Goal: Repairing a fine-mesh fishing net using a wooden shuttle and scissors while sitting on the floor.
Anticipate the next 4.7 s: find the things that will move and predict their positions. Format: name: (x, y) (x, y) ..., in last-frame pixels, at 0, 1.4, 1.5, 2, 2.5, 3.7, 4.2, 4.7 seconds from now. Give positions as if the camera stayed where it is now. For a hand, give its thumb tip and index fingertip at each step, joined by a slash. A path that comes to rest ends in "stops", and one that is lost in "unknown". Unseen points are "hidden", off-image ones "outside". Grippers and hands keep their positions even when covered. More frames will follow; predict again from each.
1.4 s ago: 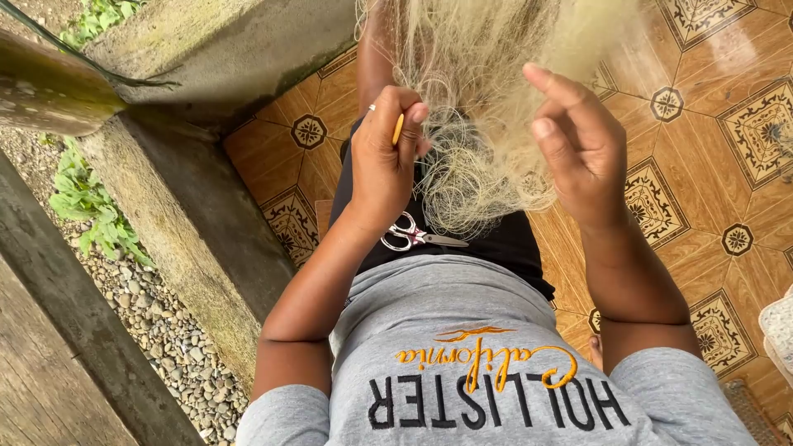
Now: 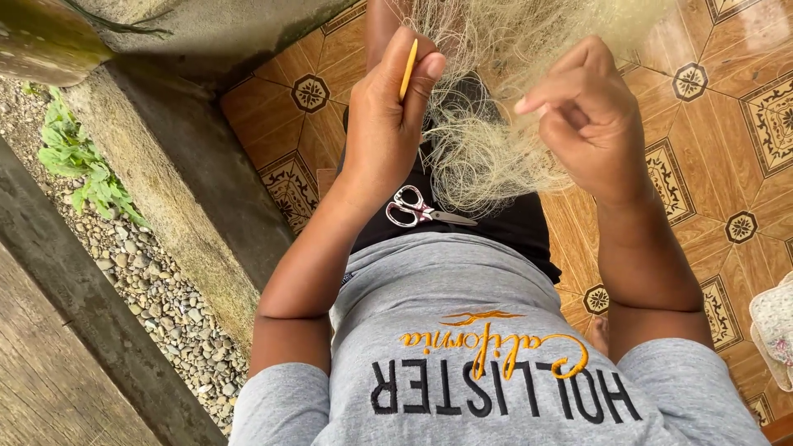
yellow wooden netting shuttle: (404, 89) (433, 105) (433, 105) (418, 81) (438, 152) (444, 182) (454, 161) (469, 131)
pale fine-mesh fishing net: (508, 81) (519, 76) (519, 76) (524, 71) (512, 78) (511, 85) (513, 86) (520, 84)
left hand: (442, 59)/(433, 73) (476, 82)/(464, 86) (477, 81)/(464, 86) (446, 63)/(450, 50) (481, 153)/(478, 123) (479, 180)/(489, 159) (475, 165)/(485, 158) (489, 138)/(494, 129)
right hand: (540, 106)/(529, 111) (493, 121)/(491, 109) (495, 117)/(493, 108) (507, 133)/(508, 130) (518, 138)/(517, 132) (503, 164)/(502, 155) (519, 162)/(519, 155) (528, 155)/(527, 147)

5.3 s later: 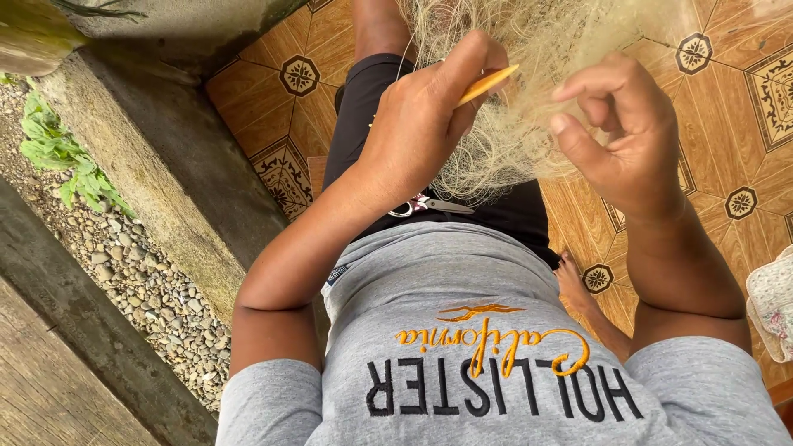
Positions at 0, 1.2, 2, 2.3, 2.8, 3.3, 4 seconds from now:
yellow wooden netting shuttle: (466, 97) (452, 61) (451, 54) (458, 77) (480, 115) (455, 143) (468, 81)
left hand: (480, 98)/(492, 66) (495, 53)/(480, 41) (488, 42)/(472, 53) (500, 66)/(473, 25) (514, 111)/(499, 106) (492, 135)/(476, 140) (488, 74)/(492, 56)
right hand: (557, 114)/(566, 98) (596, 157)/(589, 159) (582, 115)/(565, 103) (569, 116)/(578, 68) (572, 122)/(585, 71) (566, 124)/(563, 87) (581, 97)/(569, 54)

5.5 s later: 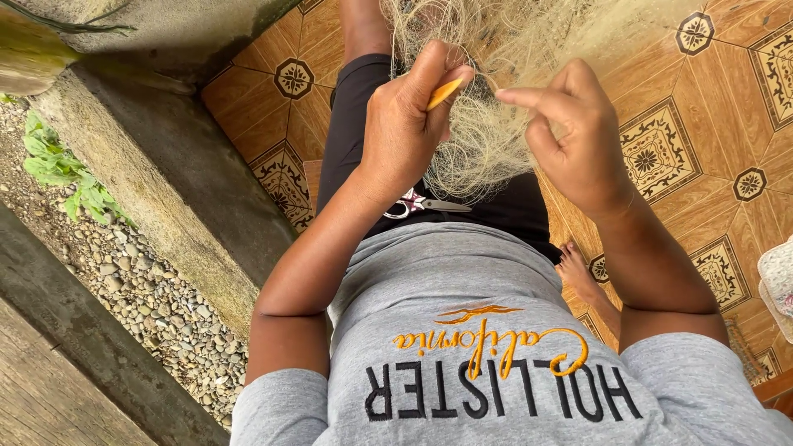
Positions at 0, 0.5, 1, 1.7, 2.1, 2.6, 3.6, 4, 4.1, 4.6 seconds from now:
yellow wooden netting shuttle: (434, 102) (415, 107) (394, 124) (370, 123) (405, 150) (376, 139) (401, 119) (408, 125) (404, 123) (372, 123)
pale fine-mesh fishing net: (508, 64) (495, 65) (494, 65) (495, 72) (502, 75) (485, 71) (490, 67) (494, 67) (494, 67) (492, 75)
left hand: (466, 83)/(457, 75) (452, 83)/(444, 82) (428, 97)/(425, 107) (404, 95)/(406, 103) (442, 125)/(445, 134) (407, 113)/(417, 122) (440, 94)/(436, 104) (446, 102)/(444, 107) (442, 101)/(438, 108) (396, 97)/(393, 61)
right hand: (538, 109)/(501, 95) (489, 119)/(468, 108) (474, 120)/(450, 111) (503, 141)/(507, 119) (513, 199)/(515, 200) (503, 156)/(497, 141) (521, 124)/(483, 109) (497, 127)/(486, 120) (496, 128)/(492, 126) (494, 155)/(493, 149)

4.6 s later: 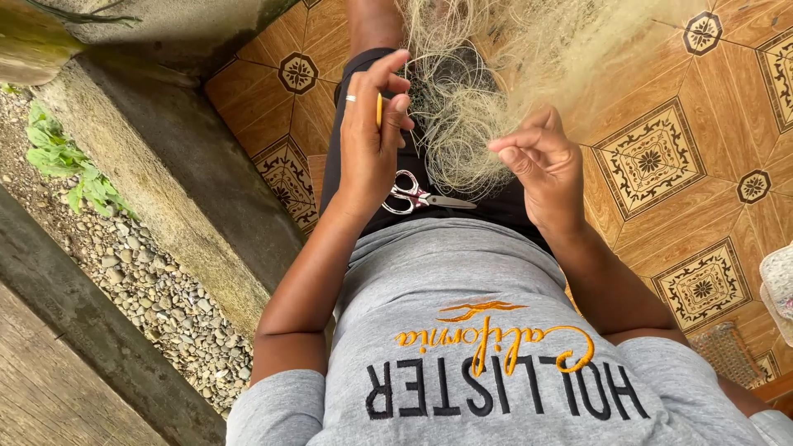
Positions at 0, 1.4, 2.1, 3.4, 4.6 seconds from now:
yellow wooden netting shuttle: (379, 118) (448, 170) (451, 167) (391, 137) (391, 142)
left hand: (405, 92)/(403, 55) (451, 170)/(461, 155) (494, 163)/(503, 154) (362, 122)/(364, 110) (373, 94)/(385, 89)
right hand: (501, 153)/(500, 147) (486, 167)/(482, 147) (478, 172)/(483, 171) (506, 155)/(497, 125) (504, 133)/(479, 101)

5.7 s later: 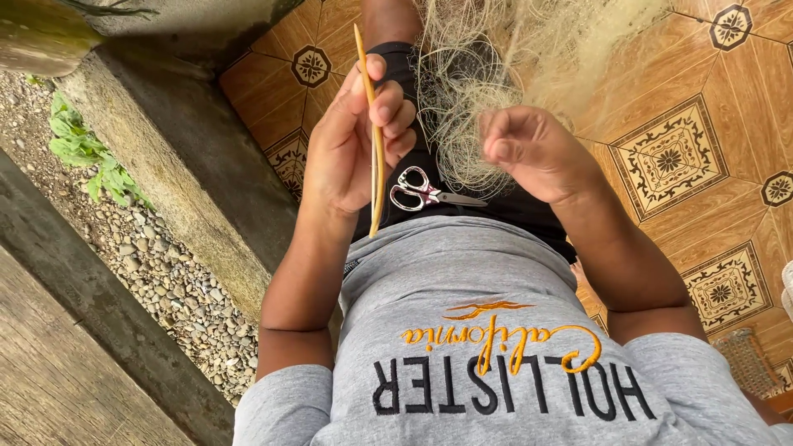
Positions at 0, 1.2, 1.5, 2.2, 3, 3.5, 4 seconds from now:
yellow wooden netting shuttle: (375, 134) (468, 113) (390, 134) (367, 151) (376, 151) (397, 154) (396, 146)
pale fine-mesh fishing net: (514, 68) (521, 69) (512, 66) (510, 41) (505, 56) (502, 62) (508, 56)
left hand: (360, 79)/(374, 72) (491, 113)/(492, 111) (422, 129)/(422, 129) (391, 145)/(393, 143) (396, 145)/(398, 145) (418, 151)/(421, 151) (417, 141)/(420, 140)
right hand: (501, 153)/(502, 153) (535, 164)/(539, 142) (505, 127)/(511, 104) (467, 97)/(476, 103) (538, 138)/(588, 114) (566, 153)/(595, 141) (531, 105)/(550, 90)

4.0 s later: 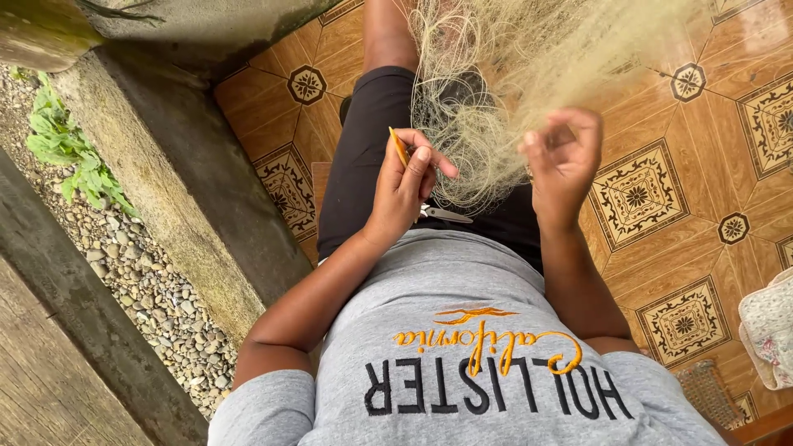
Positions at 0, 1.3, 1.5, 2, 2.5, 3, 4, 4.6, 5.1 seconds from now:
yellow wooden netting shuttle: (401, 152) (384, 156) (389, 154) (390, 154) (396, 142) (407, 151) (414, 153) (403, 159) (430, 166)
left hand: (422, 150)/(425, 149) (406, 151)/(409, 151) (409, 149)/(412, 150) (409, 149)/(412, 149) (415, 139)/(418, 139) (425, 148)/(428, 148) (434, 151)/(436, 151) (428, 155)/(410, 105) (450, 155)/(457, 128)
right hand: (532, 124)/(552, 112) (506, 141)/(496, 129) (500, 154)/(483, 130) (492, 171)/(479, 146) (505, 159)/(498, 132) (513, 131)/(505, 128) (499, 131)/(489, 123) (492, 139)/(485, 134) (485, 146)/(476, 134)

